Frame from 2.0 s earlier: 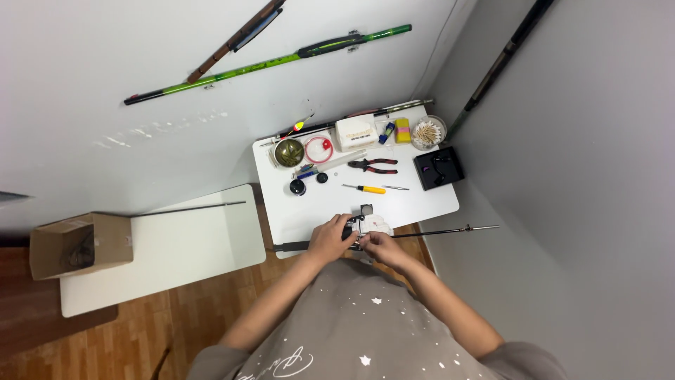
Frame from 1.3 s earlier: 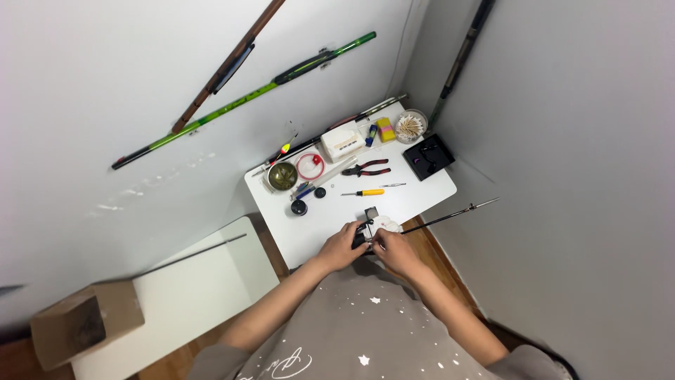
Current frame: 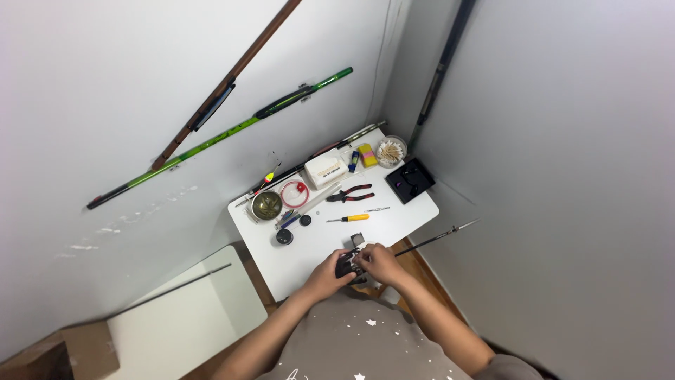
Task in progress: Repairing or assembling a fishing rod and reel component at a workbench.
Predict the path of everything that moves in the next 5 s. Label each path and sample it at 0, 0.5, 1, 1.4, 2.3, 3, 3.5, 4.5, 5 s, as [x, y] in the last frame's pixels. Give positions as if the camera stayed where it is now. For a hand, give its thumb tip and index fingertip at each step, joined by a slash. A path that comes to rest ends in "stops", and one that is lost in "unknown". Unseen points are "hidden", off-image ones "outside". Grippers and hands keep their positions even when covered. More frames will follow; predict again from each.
cotton swab: [355, 259] [358, 261] [358, 269] [359, 270] [360, 270] [359, 269] [359, 270] [361, 271] [369, 267]
right hand: [355, 260]/[361, 262] [355, 265]/[359, 265] [356, 265]/[363, 270] [360, 275]/[362, 278] [364, 274]/[364, 279] [360, 272]/[364, 280] [361, 271]/[365, 281] [365, 270]/[368, 275] [374, 267]/[377, 274]

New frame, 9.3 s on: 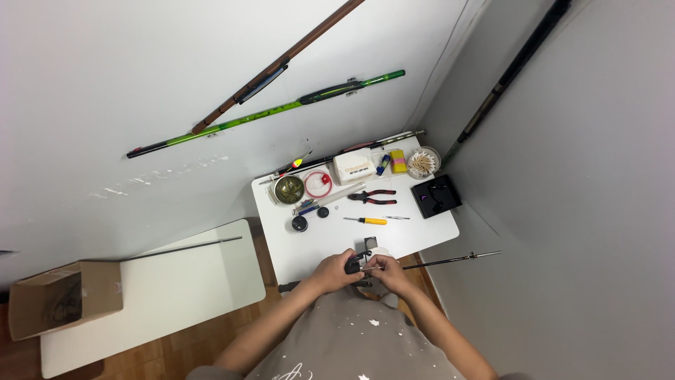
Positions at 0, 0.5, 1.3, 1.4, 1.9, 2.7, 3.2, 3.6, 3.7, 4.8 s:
right hand: [368, 272]/[367, 270] [369, 275]/[370, 278] [372, 280]/[371, 282] [372, 279]/[374, 283] [371, 264]/[375, 265] [368, 259]/[366, 260] [373, 272]/[372, 274] [373, 273]/[373, 276] [373, 273]/[374, 277] [378, 262]/[379, 260]

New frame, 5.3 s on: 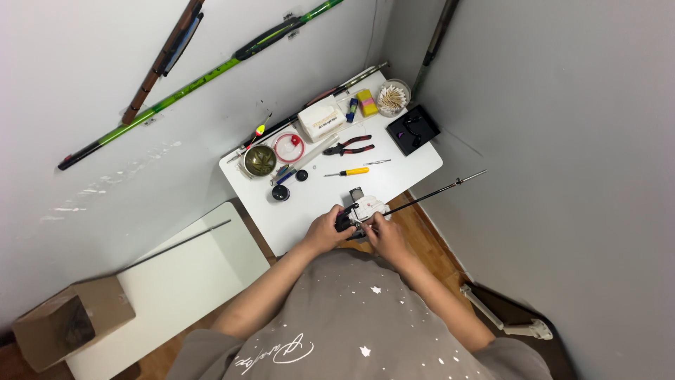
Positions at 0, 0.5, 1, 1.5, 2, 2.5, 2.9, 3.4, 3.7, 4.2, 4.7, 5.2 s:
cotton swab: [362, 224] [366, 221] [366, 220] [366, 221] [361, 224] [367, 220] [362, 221] [360, 219] [360, 215] [359, 213] [348, 217] [359, 212]
right hand: [363, 226]/[371, 224] [365, 222]/[373, 220] [370, 225]/[370, 225] [368, 223]/[367, 226] [365, 226]/[362, 227] [371, 221]/[369, 223] [364, 226]/[363, 229] [363, 222]/[365, 225] [360, 215]/[364, 217] [360, 214]/[365, 213] [352, 221]/[354, 219] [360, 215]/[365, 215]

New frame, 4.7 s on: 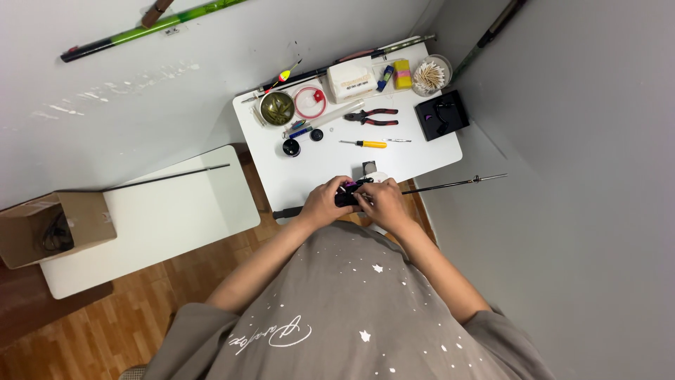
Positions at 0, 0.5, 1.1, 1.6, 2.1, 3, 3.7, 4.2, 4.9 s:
cotton swab: [353, 192] [364, 190] [366, 193] hidden hidden hidden [369, 190] [365, 192] [372, 191]
left hand: [358, 209]/[349, 181] [360, 211]/[349, 186] [352, 199]/[352, 188] [350, 201]/[352, 189] [350, 200]/[352, 189] [349, 201]/[352, 191] [348, 201]/[347, 192] [353, 192]/[351, 191] [359, 194]/[355, 191]
right hand: [356, 197]/[358, 196] [365, 193]/[370, 194] [367, 196]/[374, 199] [363, 198]/[368, 199] [361, 198]/[369, 198] [359, 198]/[363, 196] [370, 193]/[373, 195] [366, 195]/[371, 197] [372, 191]/[378, 194]

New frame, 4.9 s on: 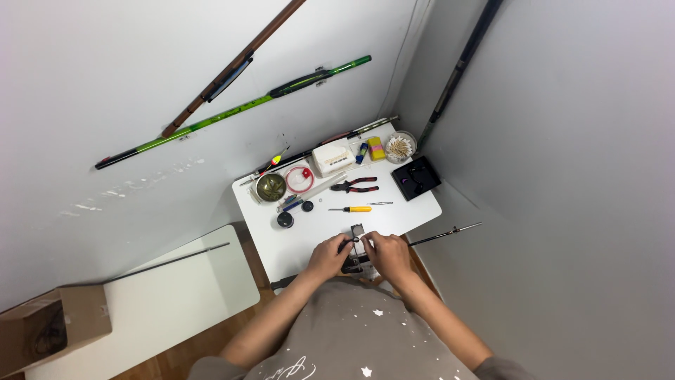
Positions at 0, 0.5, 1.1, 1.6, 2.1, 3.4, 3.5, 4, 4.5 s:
cotton swab: [363, 239] [366, 237] [368, 238] [366, 242] [367, 244] hidden hidden hidden [355, 254]
right hand: [364, 239]/[369, 241] [366, 237]/[371, 237] [370, 237]/[373, 236] [369, 246]/[370, 242] [370, 248]/[372, 245] [365, 252]/[369, 251] [364, 253]/[368, 250] [360, 253]/[363, 252] [363, 257]/[361, 253]

